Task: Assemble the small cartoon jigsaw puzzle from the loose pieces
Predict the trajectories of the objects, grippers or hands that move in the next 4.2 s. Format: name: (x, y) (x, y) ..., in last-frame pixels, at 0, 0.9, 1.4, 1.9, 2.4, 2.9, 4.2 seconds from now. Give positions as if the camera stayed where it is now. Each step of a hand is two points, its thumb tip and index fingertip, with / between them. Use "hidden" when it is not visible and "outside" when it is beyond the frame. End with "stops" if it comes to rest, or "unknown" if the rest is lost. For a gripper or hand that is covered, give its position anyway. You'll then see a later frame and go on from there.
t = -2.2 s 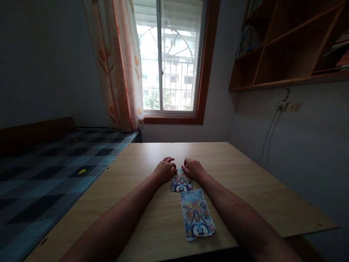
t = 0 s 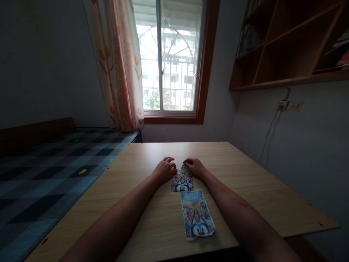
small blue jigsaw piece: (184, 165) (185, 164) (187, 158) (180, 165) (179, 166) (179, 166) (169, 161)
left hand: (176, 170)/(176, 169) (175, 169)/(176, 169) (176, 167)/(177, 165) (178, 167)/(179, 163) (178, 167)/(179, 165) (179, 168)/(180, 167) (170, 162)/(172, 160)
right hand: (184, 164)/(183, 164) (184, 162)/(184, 163) (188, 157)/(186, 157) (180, 164)/(179, 165) (179, 166)/(179, 166) (179, 166)/(179, 167) (186, 158)/(184, 157)

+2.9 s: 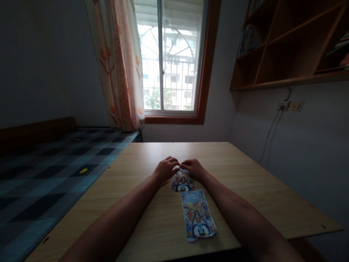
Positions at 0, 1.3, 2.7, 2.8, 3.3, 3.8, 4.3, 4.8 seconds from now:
small blue jigsaw piece: (179, 166) (170, 161) (169, 160) (168, 161) hidden hidden hidden hidden
left hand: (179, 168)/(180, 167) (170, 162)/(172, 160) (167, 162)/(169, 160) (167, 162)/(169, 160) (165, 163)/(168, 160) (174, 165)/(175, 164) (177, 171)/(177, 170) (177, 171)/(177, 170)
right hand: (180, 166)/(179, 167) (186, 158)/(185, 157) (193, 159)/(189, 157) (193, 159)/(189, 158) (191, 163)/(186, 162) (191, 164)/(186, 163) (185, 166)/(184, 166) (182, 169)/(183, 169)

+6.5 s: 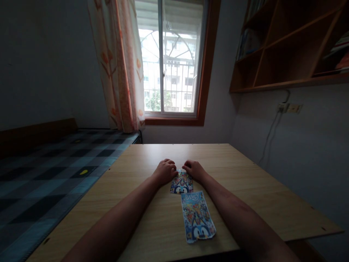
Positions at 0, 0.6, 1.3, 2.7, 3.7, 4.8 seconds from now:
left hand: (177, 172)/(176, 172) (178, 174)/(177, 173) (173, 166)/(174, 166) (175, 167)/(177, 167) (176, 167)/(176, 165) (176, 167)/(177, 163)
right hand: (183, 167)/(184, 168) (189, 164)/(189, 165) (190, 168)/(185, 171) (183, 165)/(181, 164) (181, 166)/(181, 163) (180, 166)/(178, 164)

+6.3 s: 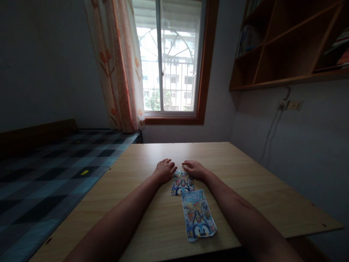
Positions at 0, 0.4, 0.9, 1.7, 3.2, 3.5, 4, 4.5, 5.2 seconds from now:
left hand: (176, 167)/(175, 166) (176, 167)/(175, 165) (176, 167)/(175, 164) (176, 168)/(175, 164) (177, 169)/(179, 166) (178, 170)/(180, 167) (178, 167)/(180, 163) (179, 169)/(181, 165) (180, 171)/(183, 168)

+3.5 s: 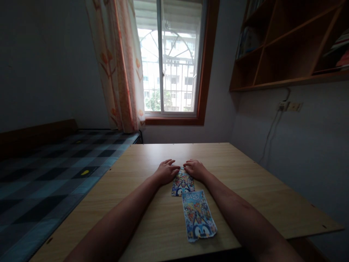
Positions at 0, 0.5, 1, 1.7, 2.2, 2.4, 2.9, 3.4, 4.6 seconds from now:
small blue jigsaw piece: (182, 168) (182, 168) (183, 167) (183, 168) (181, 166) (181, 167) (181, 166) (172, 162) (173, 168)
left hand: (178, 170)/(180, 167) (178, 168)/(180, 163) (179, 170)/(182, 166) (180, 172)/(183, 168) (180, 171)/(183, 168) (180, 170)/(184, 169) (180, 169)/(185, 168) (171, 161)/(174, 161) (173, 165)/(174, 167)

